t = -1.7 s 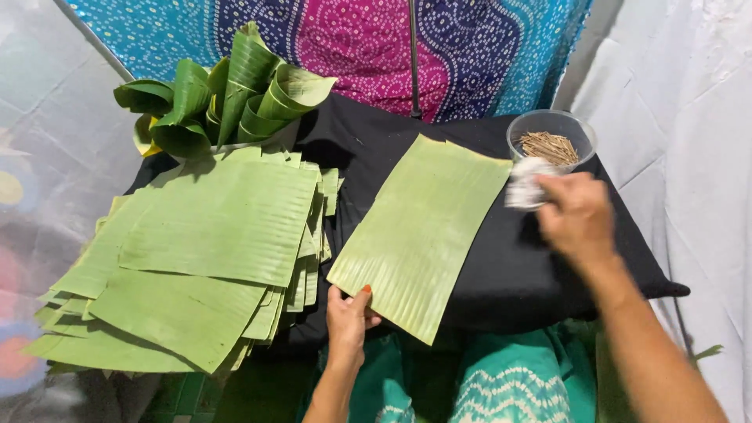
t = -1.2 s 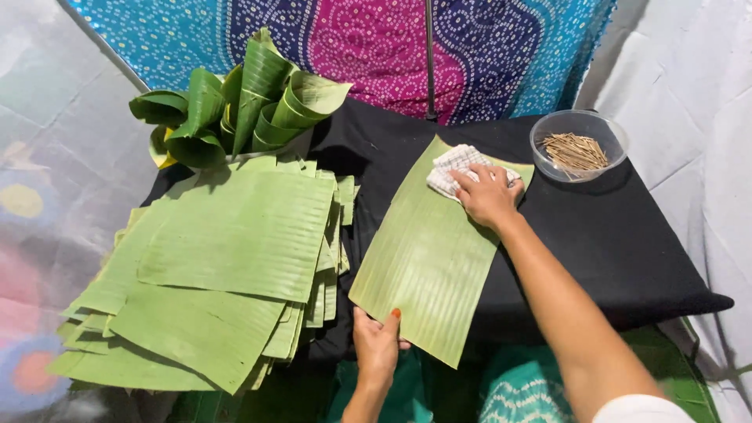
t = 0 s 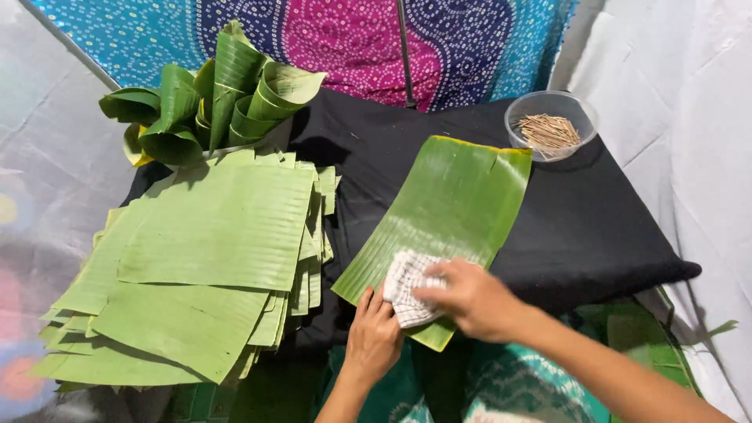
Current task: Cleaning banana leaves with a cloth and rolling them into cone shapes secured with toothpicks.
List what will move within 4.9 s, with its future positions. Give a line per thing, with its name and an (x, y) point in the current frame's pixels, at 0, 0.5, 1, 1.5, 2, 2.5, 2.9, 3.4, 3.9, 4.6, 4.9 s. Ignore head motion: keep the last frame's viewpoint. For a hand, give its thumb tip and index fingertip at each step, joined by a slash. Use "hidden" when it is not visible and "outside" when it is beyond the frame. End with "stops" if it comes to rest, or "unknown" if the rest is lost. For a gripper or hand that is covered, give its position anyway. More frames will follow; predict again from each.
banana leaf sheet: (444, 229) (447, 212) (435, 234) (438, 180) (428, 242) (432, 239) (437, 247) (441, 241) (442, 245) (450, 252) (449, 252)
white checkered cloth: (411, 288) (393, 211) (454, 248) (576, 206) (599, 223) stops
left hand: (403, 321)/(410, 300) (397, 328)/(417, 286) (388, 316)/(416, 286) (336, 267)/(331, 250) (378, 277)/(363, 269) (396, 216)/(380, 198) (393, 216)/(413, 199) (382, 227)/(405, 206) (380, 242)/(397, 213) (379, 212)/(388, 210) (393, 223)/(394, 215)
right hand: (441, 304)/(417, 293) (391, 225)/(403, 213) (482, 269)/(452, 256) (609, 224)/(579, 202) (489, 232)/(487, 203) (474, 246)/(473, 218) (473, 243)/(477, 222) (521, 200)/(494, 211) (486, 224)/(482, 213) (497, 229)/(493, 223) (509, 222)/(507, 209)

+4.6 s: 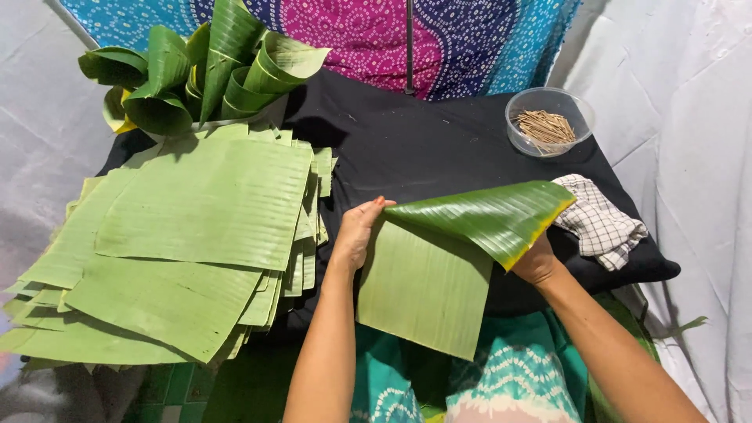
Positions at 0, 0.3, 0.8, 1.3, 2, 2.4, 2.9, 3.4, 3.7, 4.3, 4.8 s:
banana leaf sheet: (447, 244) (447, 244) (459, 221) (466, 235) (465, 258) (462, 253) (472, 256) (477, 256) (491, 305) (517, 333) (518, 319)
left hand: (378, 200)/(386, 199) (391, 212)/(392, 204) (382, 205)/(383, 194) (387, 211)/(386, 190) (401, 217)/(401, 206) (395, 216)/(391, 192) (406, 258)/(419, 240) (429, 311)/(436, 265) (433, 385)/(461, 345) outside/(454, 409) outside/(462, 417)
right hand: (494, 224)/(491, 217) (507, 217)/(506, 204) (522, 204)/(533, 180) (490, 226)/(489, 206) (485, 241)/(474, 221) (495, 243)/(484, 230) (502, 230)/(481, 221) (545, 212)/(522, 185) (525, 235)/(516, 223) (554, 262)/(549, 238) (616, 308)/(507, 204)

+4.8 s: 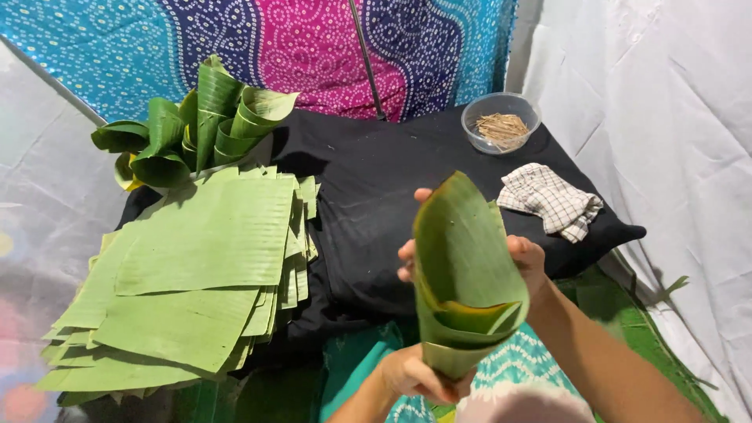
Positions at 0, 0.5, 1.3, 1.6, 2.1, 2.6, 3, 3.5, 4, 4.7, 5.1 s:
banana leaf sheet: (466, 282) (478, 314) (454, 247) (461, 245) (455, 238) (444, 236) (455, 230) (497, 207) (484, 215) (445, 254) (446, 257)
left hand: (449, 397)/(448, 388) (449, 402)/(435, 384) (466, 337)/(447, 332) (434, 313)/(434, 300) (427, 316)/(426, 297) (451, 329)/(445, 321) (439, 316)/(433, 303) (465, 312)/(478, 325) (478, 326)/(469, 299) (435, 321)/(446, 262) (446, 260)/(442, 253)
right hand: (504, 244)/(430, 185) (482, 245)/(480, 246) (440, 284)/(440, 247) (426, 273)/(441, 238) (427, 266)/(454, 229) (415, 278)/(427, 253) (421, 269)/(446, 236) (482, 246)/(467, 208) (462, 275)/(450, 235) (474, 296)/(461, 245) (483, 257)/(454, 225)

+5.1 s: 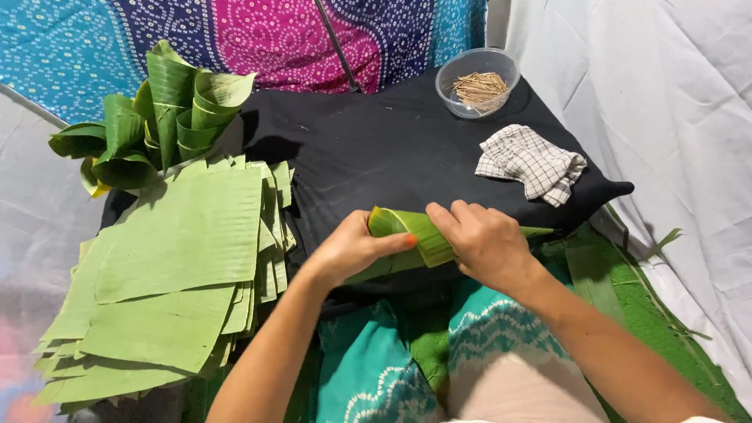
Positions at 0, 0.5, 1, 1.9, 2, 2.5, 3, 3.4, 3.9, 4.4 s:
banana leaf sheet: (423, 237) (412, 210) (412, 219) (438, 233) (437, 234) (420, 187) (374, 141) (376, 143) stops
left hand: (421, 243)/(418, 234) (399, 224)/(388, 214) (411, 231)/(399, 221) (438, 243)/(428, 229) (439, 243)/(427, 231) (420, 203)/(407, 189) (384, 143)/(369, 137) (389, 149)/(376, 143) stops
right hand: (464, 233)/(429, 204) (470, 208)/(502, 149) (423, 229)/(428, 236) (478, 165)/(470, 196) (477, 160)/(471, 193) (404, 189)/(407, 168) (422, 128)/(424, 126) (470, 118)/(461, 108) (482, 95)/(475, 95) (489, 84)/(479, 73)

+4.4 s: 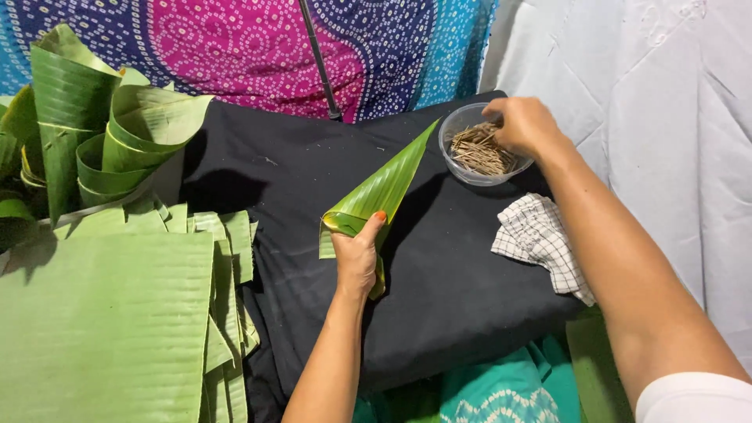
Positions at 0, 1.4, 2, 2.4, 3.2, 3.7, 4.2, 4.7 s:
left hand: (386, 212)/(369, 197) (388, 212)/(370, 194) (387, 213)/(371, 197) (388, 211)/(374, 196) (391, 216)/(379, 207) (384, 217)/(375, 215) (389, 216)/(382, 211) (374, 208)/(362, 204)
right hand: (499, 133)/(487, 117) (467, 166)/(470, 160) (487, 154)/(477, 151) (411, 214)/(398, 209) (404, 214)/(397, 215) (401, 217)/(395, 214) (402, 214)/(397, 212) (392, 218)/(393, 211)

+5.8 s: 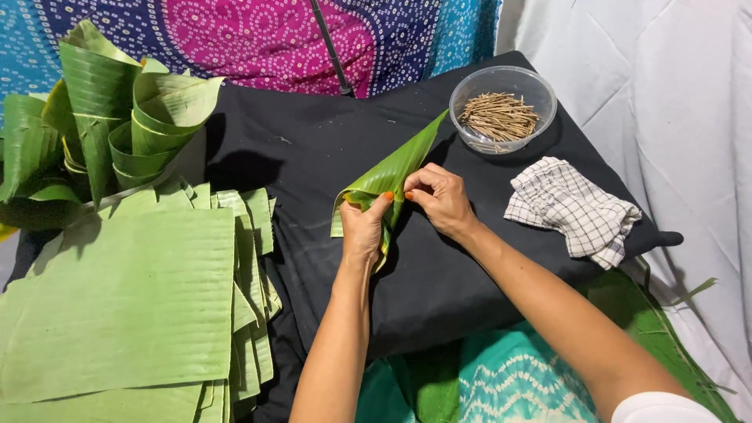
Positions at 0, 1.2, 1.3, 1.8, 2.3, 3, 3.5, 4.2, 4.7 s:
banana leaf sheet: (388, 180) (386, 181) (386, 180) (385, 180) (384, 180) (375, 225) (351, 301) (452, 380) outside
left hand: (393, 190)/(381, 179) (395, 190)/(380, 181) (395, 191)/(382, 181) (392, 191)/(380, 182) (405, 193)/(386, 182) (345, 259)/(351, 245) (421, 343)/(341, 295) (451, 422)/(393, 335) outside
right hand: (406, 192)/(403, 190) (404, 192)/(405, 191) (405, 191)/(406, 192) (401, 192)/(404, 191) (404, 190)/(403, 189) (437, 226)/(423, 209) (398, 374)/(407, 315) (474, 377)/(449, 333) (517, 374)/(498, 402)

